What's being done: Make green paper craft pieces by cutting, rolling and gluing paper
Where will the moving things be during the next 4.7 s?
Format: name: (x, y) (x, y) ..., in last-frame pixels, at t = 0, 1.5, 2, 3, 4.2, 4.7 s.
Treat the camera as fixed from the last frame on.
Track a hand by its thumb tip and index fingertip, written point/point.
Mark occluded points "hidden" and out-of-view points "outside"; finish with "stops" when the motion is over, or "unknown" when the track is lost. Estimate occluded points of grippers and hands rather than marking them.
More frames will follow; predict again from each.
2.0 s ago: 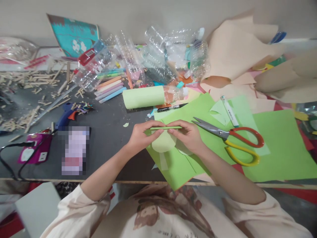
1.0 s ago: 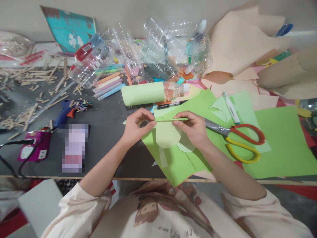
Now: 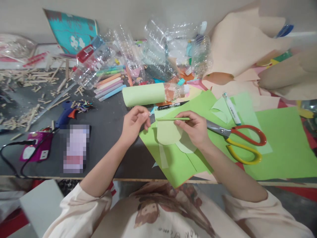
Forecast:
pale green rounded paper cutout with rolled stick: (169, 131) (166, 136) (160, 128) (157, 135) (164, 134) (164, 136)
left hand: (148, 113)/(147, 121) (164, 128)/(162, 122) (156, 119)/(156, 119) (157, 122)/(157, 124) (164, 125)/(164, 124) (164, 126)/(164, 125)
right hand: (173, 122)/(175, 120) (169, 127)/(170, 126) (191, 108)/(185, 121) (174, 122)/(173, 127) (169, 125)/(167, 123) (169, 127)/(167, 125)

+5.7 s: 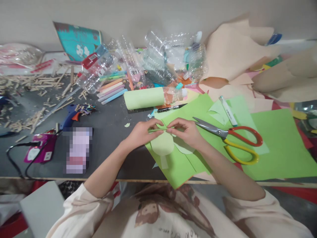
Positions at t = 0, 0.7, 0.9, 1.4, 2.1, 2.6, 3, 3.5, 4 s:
pale green rounded paper cutout with rolled stick: (162, 142) (133, 135) (122, 127) stops
pale green rounded paper cutout with rolled stick: (184, 146) (183, 145) (161, 157) (143, 144) (131, 141) stops
bright green paper sheet: (207, 135) (207, 135) (207, 135) (207, 135) (199, 133) stops
left hand: (163, 130)/(161, 129) (136, 124)/(137, 121) (154, 147)/(157, 136) (137, 140)/(137, 127) (185, 138)/(182, 126) (170, 138)/(169, 128) (169, 157)/(173, 155) (183, 156)/(182, 153) (195, 159)/(190, 140)
right hand: (166, 129)/(169, 129) (180, 130)/(176, 133) (166, 142)/(164, 145) (178, 143)/(182, 130) (184, 143)/(184, 141) (190, 140)/(192, 127) (185, 146)/(185, 138) (188, 149)/(187, 151) (189, 150)/(185, 150)

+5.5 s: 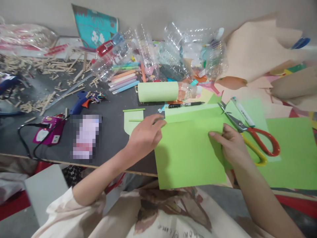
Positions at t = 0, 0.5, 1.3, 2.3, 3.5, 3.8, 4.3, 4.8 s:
pale green rounded paper cutout with rolled stick: (133, 127) (130, 126) (124, 125) stops
bright green paper sheet: (191, 149) (179, 147) (172, 142) (172, 147) stops
left hand: (159, 129)/(166, 125) (137, 122)/(139, 117) (145, 116)/(148, 115) (164, 142)/(163, 123) (161, 142)/(162, 128) stops
right hand: (208, 134)/(211, 131) (204, 135)/(219, 140) (196, 123)/(194, 110) (183, 136)/(175, 125) (182, 140)/(178, 129) (182, 138)/(175, 130) (169, 132)/(163, 123) (174, 132)/(168, 122)

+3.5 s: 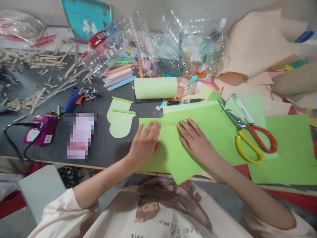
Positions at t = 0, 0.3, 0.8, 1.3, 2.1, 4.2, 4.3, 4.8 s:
bright green paper sheet: (169, 146) (169, 147) (169, 146) (169, 146) (168, 146) hidden (153, 62) (152, 85)
scissors with red and yellow handles: (243, 128) (243, 128) (243, 128) (243, 128) (243, 128) (242, 128) (243, 129) (258, 132)
right hand: (181, 137)/(176, 127) (180, 136)/(173, 128) (168, 129)/(161, 121) (172, 130)/(167, 119) (178, 133)/(172, 118) (243, 135)/(242, 123) (244, 142)/(242, 127) (252, 136)/(251, 129)

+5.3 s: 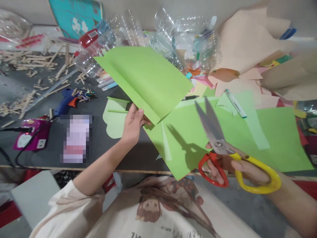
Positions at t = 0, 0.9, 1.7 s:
bright green paper sheet: (146, 81) (152, 86) (154, 87)
scissors with red and yellow handles: (224, 151) (195, 152) (194, 153)
left hand: (146, 107)/(144, 103) (149, 111)/(147, 107) (149, 113)/(149, 107)
right hand: (225, 158)/(203, 153) (186, 158)/(193, 163) (184, 159)/(189, 161)

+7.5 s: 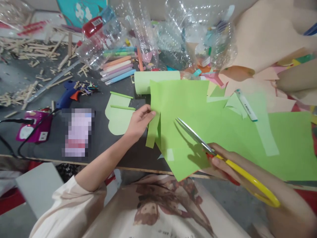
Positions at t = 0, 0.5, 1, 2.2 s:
bright green paper sheet: (183, 120) (189, 131) (189, 134) (188, 146)
scissors with red and yellow handles: hidden hidden (238, 128) (260, 137)
left hand: (159, 112)/(153, 115) (159, 115)/(156, 112) (159, 120)/(160, 117) (157, 121)/(165, 117)

